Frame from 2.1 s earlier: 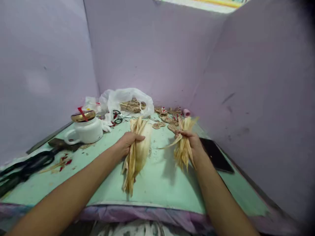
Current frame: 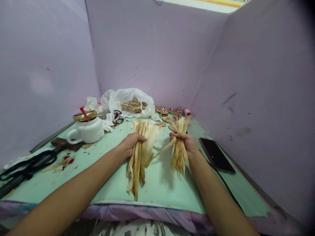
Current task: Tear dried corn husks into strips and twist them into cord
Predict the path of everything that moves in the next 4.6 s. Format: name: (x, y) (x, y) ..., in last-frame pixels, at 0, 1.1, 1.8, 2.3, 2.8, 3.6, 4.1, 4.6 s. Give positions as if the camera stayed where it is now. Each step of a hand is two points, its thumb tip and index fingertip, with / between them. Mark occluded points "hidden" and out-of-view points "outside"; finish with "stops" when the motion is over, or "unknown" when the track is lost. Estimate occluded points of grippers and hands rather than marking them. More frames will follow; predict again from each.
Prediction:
bundle of thin corn husk strips: (179, 146) (163, 154) (161, 154) (164, 153) (182, 144) (181, 152) (166, 154) (164, 154)
left hand: (146, 141)/(149, 141) (154, 146)/(154, 141) (153, 147)/(153, 144) (150, 143)/(153, 140) (147, 141)/(148, 139) (148, 143)/(149, 140) (153, 146)/(153, 143) (153, 147)/(154, 144)
right hand: (176, 136)/(176, 132) (154, 147)/(153, 139) (152, 148)/(150, 141) (158, 143)/(156, 138) (179, 133)/(180, 129) (173, 139)/(165, 134) (155, 145)/(159, 143) (154, 147)/(156, 145)

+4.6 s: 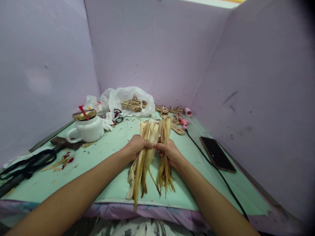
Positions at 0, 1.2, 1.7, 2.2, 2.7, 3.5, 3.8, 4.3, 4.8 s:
bundle of wide dried corn husks: (143, 156) (137, 150) (140, 151) (142, 157) stops
bundle of thin corn husk strips: (164, 153) (179, 145) (176, 147) (162, 153) (161, 153) (162, 153) (162, 153) (163, 153) (167, 152)
left hand: (154, 147)/(154, 143) (146, 139)/(147, 137) (149, 140)/(150, 139) (154, 146)/(156, 142) (153, 147)/(155, 142) (154, 146)/(155, 141) (153, 147)/(155, 143) (154, 147)/(156, 145) (152, 144)/(158, 142)
right hand: (155, 146)/(156, 144) (175, 134)/(177, 131) (171, 137)/(169, 129) (156, 143)/(155, 137) (155, 146)/(153, 139) (154, 145)/(152, 138) (154, 145)/(152, 139) (155, 146)/(152, 139) (164, 143)/(166, 139)

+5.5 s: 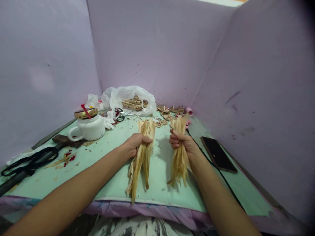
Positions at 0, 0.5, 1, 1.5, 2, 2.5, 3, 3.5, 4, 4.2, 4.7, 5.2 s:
bundle of thin corn husk strips: (180, 147) (167, 153) (165, 154) (166, 152) (179, 147) (194, 145) (170, 152) (165, 154) (166, 151) (167, 151) (190, 142) (166, 155)
left hand: (152, 142)/(153, 142) (154, 145)/(156, 143) (154, 147)/(155, 143) (152, 143)/(153, 141) (151, 142)/(152, 139) (148, 142)/(148, 139) (151, 143)/(152, 139) (154, 147)/(155, 143) (154, 143)/(155, 140) (152, 142)/(154, 139) (147, 138)/(149, 136) (155, 145)/(156, 142)
right hand: (174, 134)/(174, 132) (157, 142)/(160, 142) (156, 146)/(157, 143) (159, 142)/(160, 140) (175, 136)/(177, 133) (191, 128)/(190, 127) (163, 138)/(166, 138) (156, 146)/(158, 143) (156, 142)/(157, 138) (158, 141)/(161, 139) (186, 130)/(189, 126) (159, 145)/(155, 139)

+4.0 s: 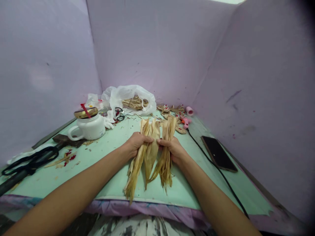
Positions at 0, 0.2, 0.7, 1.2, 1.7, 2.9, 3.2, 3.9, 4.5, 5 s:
bundle of wide dried corn husks: (142, 153) (142, 153) (138, 150) (143, 155) (143, 156) (141, 153) (139, 152) (141, 155) (143, 157) (143, 160)
bundle of thin corn husk strips: (166, 151) (167, 151) (190, 142) (167, 154) (164, 154) (170, 151) (190, 145) (168, 153) stops
left hand: (154, 142)/(155, 139) (153, 141)/(155, 139) (148, 138)/(149, 135) (155, 145)/(157, 141) (155, 147)/(157, 142) (152, 141)/(154, 138) (149, 138)/(150, 136) (156, 142)/(152, 142) (159, 145)/(158, 144) (162, 147)/(161, 148)
right hand: (157, 142)/(158, 137) (159, 140)/(161, 138) (186, 130)/(189, 125) (159, 144)/(155, 139) (156, 145)/(155, 139) (166, 140)/(165, 137) (189, 134)/(186, 127) (157, 142)/(161, 140) (160, 139)/(163, 141) (160, 139)/(162, 140)

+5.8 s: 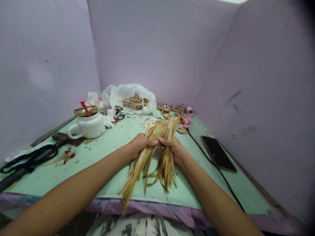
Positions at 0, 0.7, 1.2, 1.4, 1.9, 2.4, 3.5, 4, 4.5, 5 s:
bundle of wide dried corn husks: (144, 156) (141, 155) (138, 156) (137, 157) (140, 156) (141, 156) (140, 157) (139, 156) (137, 154) (130, 151)
bundle of thin corn husk strips: (167, 152) (169, 152) (169, 152) (168, 152) (170, 152) (167, 153) (167, 153) (166, 152) (170, 150) (200, 143)
left hand: (160, 144)/(160, 140) (158, 141)/(156, 140) (153, 140)/(149, 139) (157, 141)/(155, 141) (153, 139)/(150, 139) (155, 141)/(154, 141) (154, 144)/(151, 144) (155, 141)/(152, 142) (153, 141)/(150, 139) (144, 134)/(141, 132)
right hand: (159, 140)/(161, 138) (159, 140)/(163, 140) (160, 141)/(161, 140) (158, 142)/(160, 140) (162, 137)/(164, 139) (157, 141)/(158, 141) (157, 146)/(156, 141) (159, 144)/(158, 140) (164, 142)/(164, 139) (198, 131)/(197, 127)

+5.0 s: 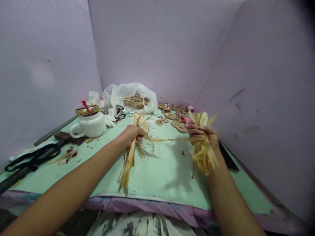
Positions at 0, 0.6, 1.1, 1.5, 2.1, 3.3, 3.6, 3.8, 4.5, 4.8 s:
bundle of wide dried corn husks: (132, 149) (139, 155) (139, 156) (139, 156) (136, 153) (141, 159) (149, 170) (133, 149) (144, 159) (140, 156)
bundle of thin corn husk strips: (202, 142) (170, 154) (168, 153) (168, 153) (179, 145) (167, 153) (186, 143) (181, 145) (180, 149) (173, 150)
left hand: (146, 133)/(142, 131) (158, 141)/(154, 141) (157, 143)/(152, 143) (157, 144)/(152, 144) (150, 136)/(149, 135) (162, 146)/(161, 145) (161, 143)/(165, 145) (137, 128)/(138, 128) (152, 138)/(151, 139) (152, 129)/(154, 134)
right hand: (200, 130)/(199, 126) (163, 136)/(163, 136) (157, 142)/(159, 138) (158, 142)/(162, 142) (174, 131)/(177, 130) (161, 141)/(161, 139) (184, 133)/(185, 128) (181, 135)/(182, 129) (173, 131)/(176, 133) (164, 137)/(168, 135)

